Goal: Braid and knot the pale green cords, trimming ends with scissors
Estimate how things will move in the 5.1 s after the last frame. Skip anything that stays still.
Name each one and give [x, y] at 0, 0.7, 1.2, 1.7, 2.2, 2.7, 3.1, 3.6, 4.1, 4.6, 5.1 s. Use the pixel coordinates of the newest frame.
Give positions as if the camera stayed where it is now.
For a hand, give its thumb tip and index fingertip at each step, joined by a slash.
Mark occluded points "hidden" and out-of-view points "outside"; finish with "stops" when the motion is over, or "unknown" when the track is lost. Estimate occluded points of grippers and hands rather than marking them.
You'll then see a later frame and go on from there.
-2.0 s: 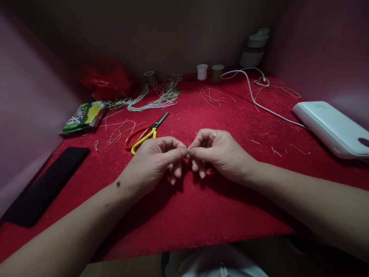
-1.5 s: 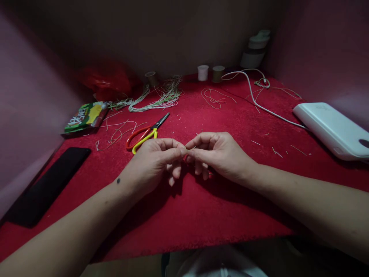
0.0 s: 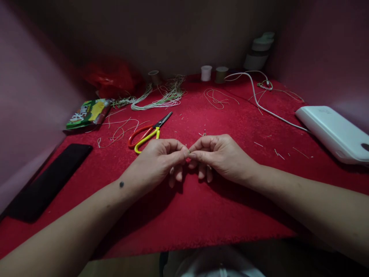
braided pale green cord: [189, 155] [190, 150] [198, 157] [199, 153] [199, 158] [197, 156] [196, 158] stops
left hand: [194, 153]/[190, 163] [191, 148]/[188, 153] [203, 151]/[199, 158] [204, 157]/[195, 167] [199, 150]/[199, 148] [196, 146]/[194, 157] [198, 147]/[193, 158] [197, 145]/[192, 159] [197, 145]/[192, 155] stops
right hand: [187, 154]/[189, 159] [191, 145]/[192, 152] [193, 142]/[196, 148] [194, 141]/[198, 147] [194, 138]/[194, 143] [194, 140]/[190, 142] [191, 146]/[190, 145] [196, 137]/[191, 145] [195, 142]/[194, 142] [193, 144]/[195, 142] [194, 141]/[195, 141]

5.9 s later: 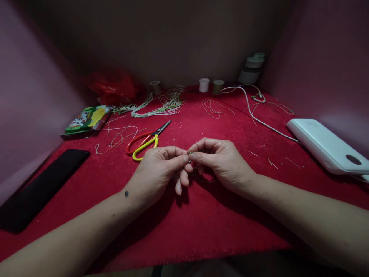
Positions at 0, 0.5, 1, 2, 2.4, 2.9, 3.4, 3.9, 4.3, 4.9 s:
braided pale green cord: [193, 168] [193, 167] [193, 167] [195, 167] [195, 168] [195, 168] [195, 167] [196, 167] [188, 161] [190, 168]
left hand: [196, 158]/[192, 166] [195, 160]/[190, 163] [195, 160]/[190, 164] [196, 159]/[195, 167] [194, 158]/[195, 170] [197, 160]/[194, 171] [197, 161]/[197, 170] [194, 162]/[195, 172] [182, 146]/[187, 145] [184, 147]/[186, 148]
right hand: [189, 154]/[190, 154] [188, 154]/[191, 157] [192, 146]/[191, 154] [192, 146]/[197, 156] [192, 148]/[196, 157] [193, 148]/[200, 157] [193, 146]/[200, 156] [191, 148]/[197, 157] [190, 154]/[182, 147] [183, 162]/[184, 167]

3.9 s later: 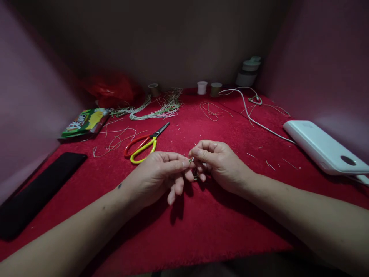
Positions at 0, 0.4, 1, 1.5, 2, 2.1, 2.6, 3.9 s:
braided pale green cord: [194, 169] [186, 164] [188, 171] [188, 167] [186, 174] [186, 171] [188, 165] [174, 174]
left hand: [192, 164]/[193, 175] [180, 149]/[185, 148] [182, 149]/[184, 150] [182, 150]/[183, 150] [182, 148]/[179, 153] [179, 147]/[176, 152] [173, 155]/[172, 151] [174, 170]/[167, 174]
right hand: [189, 150]/[196, 159] [188, 156]/[180, 150] [181, 164]/[183, 170] [181, 168]/[181, 171] [181, 165]/[181, 170] [187, 155]/[184, 155] [197, 168]/[192, 174] [169, 170]/[174, 156]

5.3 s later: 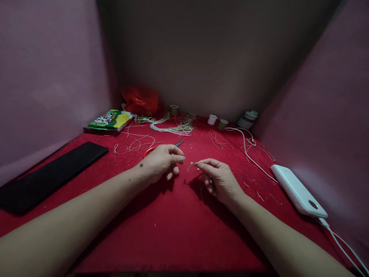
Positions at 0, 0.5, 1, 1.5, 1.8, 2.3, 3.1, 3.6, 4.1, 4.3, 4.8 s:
left hand: [186, 160]/[185, 160] [198, 170]/[202, 168] [198, 166]/[202, 157] [197, 164]/[204, 159] [194, 161]/[199, 156] [189, 153]/[192, 151] [195, 157]/[197, 159] [200, 169]/[205, 175] [199, 162]/[201, 161] [198, 157]/[199, 158] [199, 165]/[197, 170]
right hand: [198, 163]/[198, 167] [201, 159]/[199, 162] [198, 162]/[196, 164] [197, 164]/[195, 165] [197, 166]/[195, 164] [192, 173]/[191, 171] [194, 172]/[194, 167] [199, 166]/[197, 163] [201, 163]/[202, 165] [202, 162]/[203, 164] [204, 160]/[205, 161]

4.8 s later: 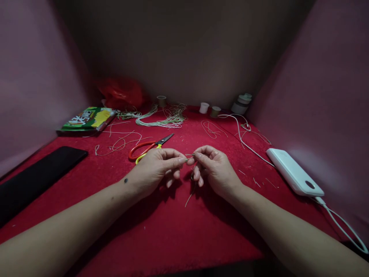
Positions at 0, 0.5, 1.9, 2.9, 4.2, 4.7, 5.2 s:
left hand: [188, 159]/[187, 164] [188, 160]/[183, 169] [184, 162]/[183, 169] [187, 161]/[185, 167] [186, 157]/[181, 169] [185, 164]/[185, 170] [185, 167]/[184, 174]
right hand: [193, 153]/[195, 153] [187, 166]/[187, 165] [186, 167]/[191, 171] [187, 165]/[190, 168] [187, 167]/[190, 170] [185, 166]/[188, 170] [185, 168]/[191, 173]

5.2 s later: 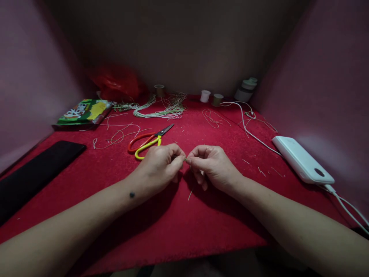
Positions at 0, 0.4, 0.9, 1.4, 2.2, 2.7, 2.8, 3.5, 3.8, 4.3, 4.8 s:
braided pale green cord: [189, 164] [190, 164] [189, 162] [189, 165] [187, 167] [188, 160] [188, 155] [193, 153] [190, 153] [186, 158] [195, 155]
left hand: [185, 157]/[185, 165] [183, 151]/[181, 160] [179, 150]/[175, 157] [172, 156]/[184, 150] [179, 157]/[182, 161] [173, 141]/[173, 137] [178, 141]/[174, 143] [189, 153]/[186, 157] [175, 144]/[174, 144] [186, 155]/[186, 155] [178, 150]/[184, 152]
right hand: [185, 158]/[192, 164] [187, 155]/[191, 160] [191, 152]/[190, 152] [199, 160]/[191, 154] [185, 168]/[187, 164] [188, 159]/[188, 162] [189, 157]/[189, 157] [193, 150]/[194, 152] [192, 153]/[194, 152] [190, 159]/[189, 161] [194, 149]/[198, 154]

